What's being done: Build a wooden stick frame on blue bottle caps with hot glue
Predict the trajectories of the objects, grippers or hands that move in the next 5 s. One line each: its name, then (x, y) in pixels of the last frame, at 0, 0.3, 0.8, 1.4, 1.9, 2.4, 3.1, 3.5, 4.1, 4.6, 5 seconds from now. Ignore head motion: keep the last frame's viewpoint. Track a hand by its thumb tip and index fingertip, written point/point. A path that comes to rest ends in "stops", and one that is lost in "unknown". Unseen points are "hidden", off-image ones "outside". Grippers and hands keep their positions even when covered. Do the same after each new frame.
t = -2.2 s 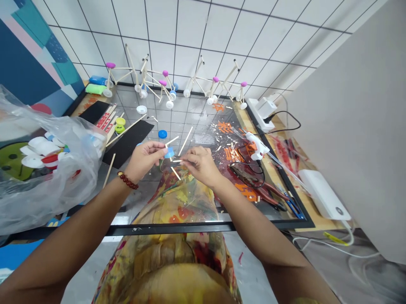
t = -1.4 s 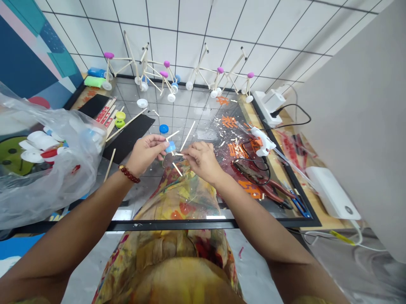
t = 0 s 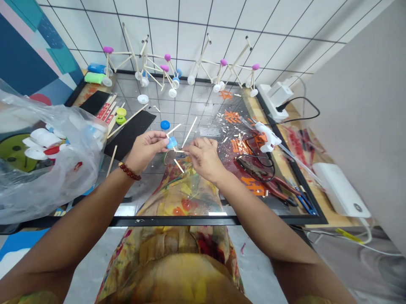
left hand: (173, 142)/(167, 138) (173, 142)/(168, 137) (174, 143)/(168, 138) (175, 144)/(169, 138) (175, 144)/(170, 139) (176, 145)/(172, 142) (173, 144)/(170, 132) (174, 148)/(177, 135) (173, 147)/(175, 134) stops
right hand: (189, 152)/(181, 153) (188, 151)/(182, 153) (188, 150)/(181, 152) (189, 150)/(181, 153) (186, 152)/(180, 152) (187, 152)/(181, 151) (195, 145)/(184, 143) (194, 145)/(183, 141) (188, 151)/(184, 149) (187, 148)/(183, 150) (200, 147)/(189, 144)

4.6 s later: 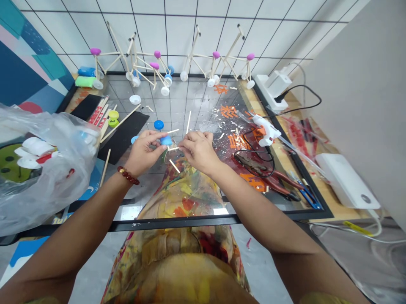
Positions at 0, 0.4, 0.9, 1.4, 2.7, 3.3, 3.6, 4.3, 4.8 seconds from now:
left hand: (167, 147)/(169, 136) (168, 148)/(167, 135) (165, 145)/(168, 137) (162, 146)/(161, 131) (165, 143)/(165, 136) stops
right hand: (182, 148)/(178, 149) (196, 145)/(184, 143) (186, 147)/(182, 144) (196, 138)/(189, 136) (184, 142)/(180, 144) (186, 143)/(179, 146) (184, 142)/(180, 139) (191, 138)/(185, 139) (186, 142)/(182, 141)

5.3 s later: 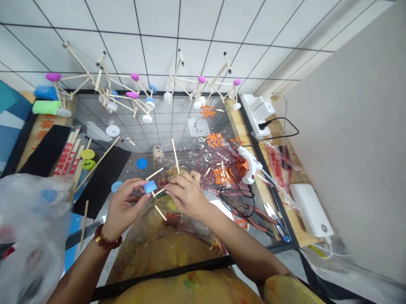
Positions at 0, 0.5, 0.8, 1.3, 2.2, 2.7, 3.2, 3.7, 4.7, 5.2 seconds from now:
short wooden stick: (160, 213) (160, 213) (160, 214) (162, 214) (166, 175) stops
right hand: (170, 191)/(165, 189) (152, 233)/(165, 218) (162, 215)/(171, 208) (168, 214)/(170, 216) (173, 176)/(172, 180) (173, 172)/(176, 175) (190, 170)/(189, 172) (177, 180)/(174, 181) (181, 178)/(174, 176) (174, 170)/(166, 169)

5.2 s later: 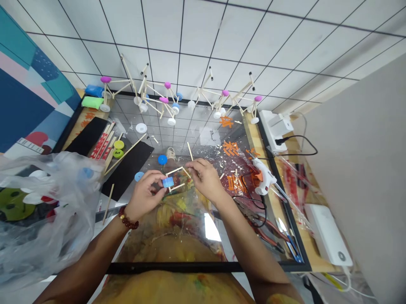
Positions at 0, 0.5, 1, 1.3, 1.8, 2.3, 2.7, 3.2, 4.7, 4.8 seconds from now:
right hand: (192, 169)/(184, 167) (185, 170)/(181, 169) (190, 169)/(182, 162) (184, 183)/(180, 179) (189, 178)/(186, 176) (195, 175)/(191, 175) (189, 176)/(189, 182) (186, 176)/(186, 181) (181, 170)/(178, 174) (180, 169)/(178, 172)

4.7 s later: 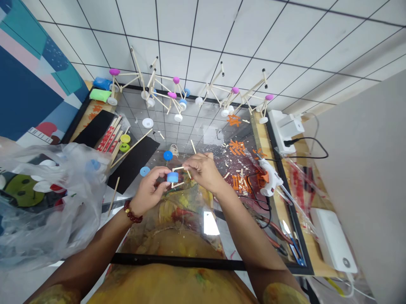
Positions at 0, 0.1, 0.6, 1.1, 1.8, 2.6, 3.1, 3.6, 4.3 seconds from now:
left hand: (168, 182)/(171, 174) (168, 182)/(171, 172) (169, 179)/(169, 171) (169, 178)/(166, 166) (169, 178)/(168, 169) (170, 183)/(174, 173) stops
right hand: (186, 166)/(183, 170) (186, 165)/(183, 169) (185, 165)/(180, 163) (186, 181)/(183, 179) (187, 182)/(184, 184) (192, 182)/(187, 185) (191, 182)/(187, 184) (192, 181)/(187, 183) (191, 182)/(184, 181)

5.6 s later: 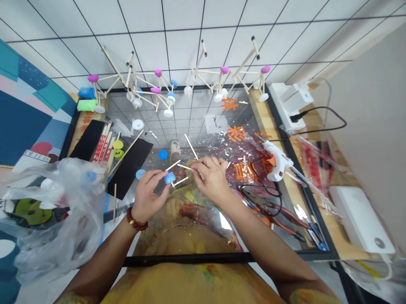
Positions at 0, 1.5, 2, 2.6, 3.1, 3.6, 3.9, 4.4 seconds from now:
light blue bottle cap with glued stick frame: (170, 178) (168, 186) (168, 183) (170, 182) (171, 182) (172, 190) (172, 188) (172, 187)
short wooden stick: (185, 167) (202, 153) stops
left hand: (167, 183)/(169, 174) (167, 191)/(168, 181) (169, 189)/(166, 174) (170, 187)/(169, 174) (170, 189)/(171, 175) (170, 195)/(175, 176) (170, 192)/(175, 177) (169, 190)/(172, 176)
right hand: (195, 170)/(191, 169) (184, 180)/(178, 181) (182, 178)/(179, 175) (181, 180)/(181, 170) (182, 180)/(182, 170) (187, 173)/(181, 165) (184, 175)/(180, 168) (185, 174)/(182, 169)

